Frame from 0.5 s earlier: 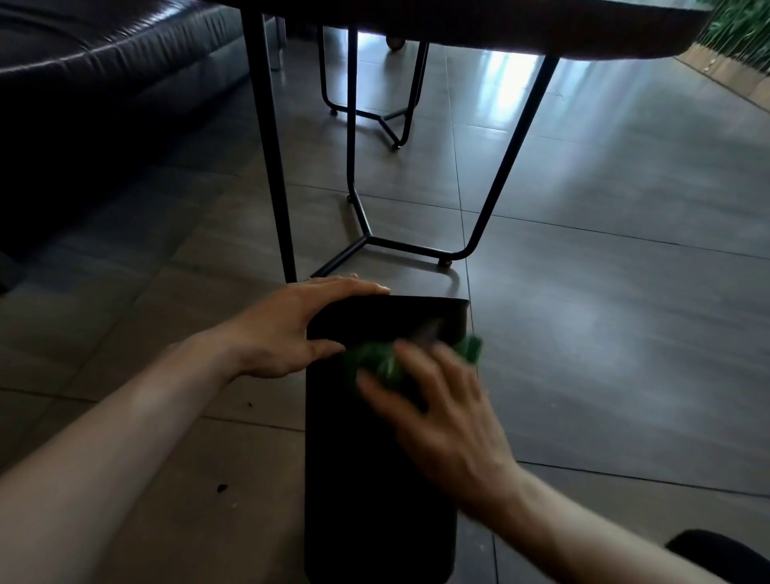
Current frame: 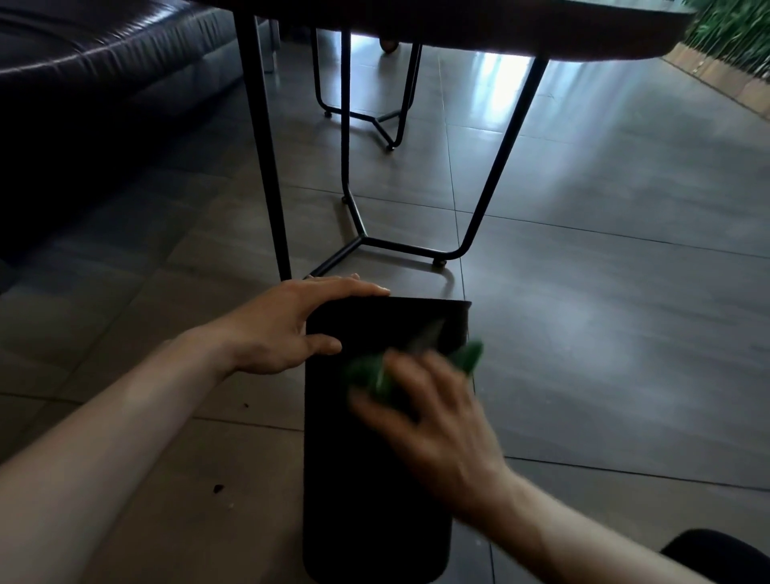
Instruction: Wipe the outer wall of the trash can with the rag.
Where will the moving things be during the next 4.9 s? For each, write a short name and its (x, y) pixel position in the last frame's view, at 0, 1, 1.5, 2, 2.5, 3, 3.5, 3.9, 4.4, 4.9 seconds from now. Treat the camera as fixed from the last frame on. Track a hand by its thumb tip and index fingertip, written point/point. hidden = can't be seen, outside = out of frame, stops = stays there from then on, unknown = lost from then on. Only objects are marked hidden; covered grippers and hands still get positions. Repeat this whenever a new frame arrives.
black trash can: (378, 440) (384, 441) (390, 443) (389, 442) (387, 443) (392, 444) (389, 443) (356, 442) (338, 430) (340, 416)
green rag: (403, 372) (420, 429) (423, 440) (435, 351) (402, 403) (426, 363) (421, 481) (556, 344) (545, 400) (507, 431)
left hand: (341, 345)/(388, 284) (350, 349)/(398, 287) (353, 352)/(405, 290) (352, 350)/(401, 292) (354, 351)/(403, 291) (355, 356)/(403, 295) (351, 355)/(401, 294) (306, 366)/(347, 313) (248, 362)/(269, 329) (263, 328)/(260, 323)
right hand: (376, 423)/(358, 394) (379, 480)/(355, 473) (405, 470)/(371, 468) (437, 371)/(435, 346) (398, 422)/(378, 384) (425, 386)/(414, 348) (429, 489)/(406, 489) (529, 325)/(542, 292) (506, 400)/(468, 381) (453, 439)/(453, 412)

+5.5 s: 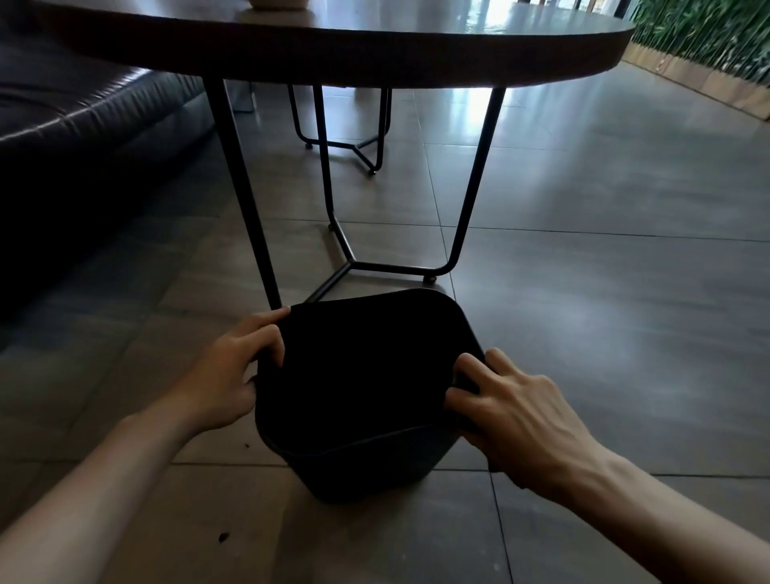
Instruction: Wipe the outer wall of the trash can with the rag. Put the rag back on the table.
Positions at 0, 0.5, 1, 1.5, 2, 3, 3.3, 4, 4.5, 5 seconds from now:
black trash can: (365, 393) (367, 392) (373, 377) stops
green rag: (481, 415) (494, 319) (464, 349) (471, 351) (472, 257) hidden hidden outside outside outside
left hand: (271, 378)/(279, 366) (303, 354)/(284, 293) (321, 458)/(313, 306) (315, 447)/(327, 306) (453, 322)/(465, 181) unknown
right hand: (465, 439)/(461, 416) (480, 321)/(475, 280) (460, 366)/(454, 317) (473, 386)/(471, 304) (485, 292)/(497, 208) unknown

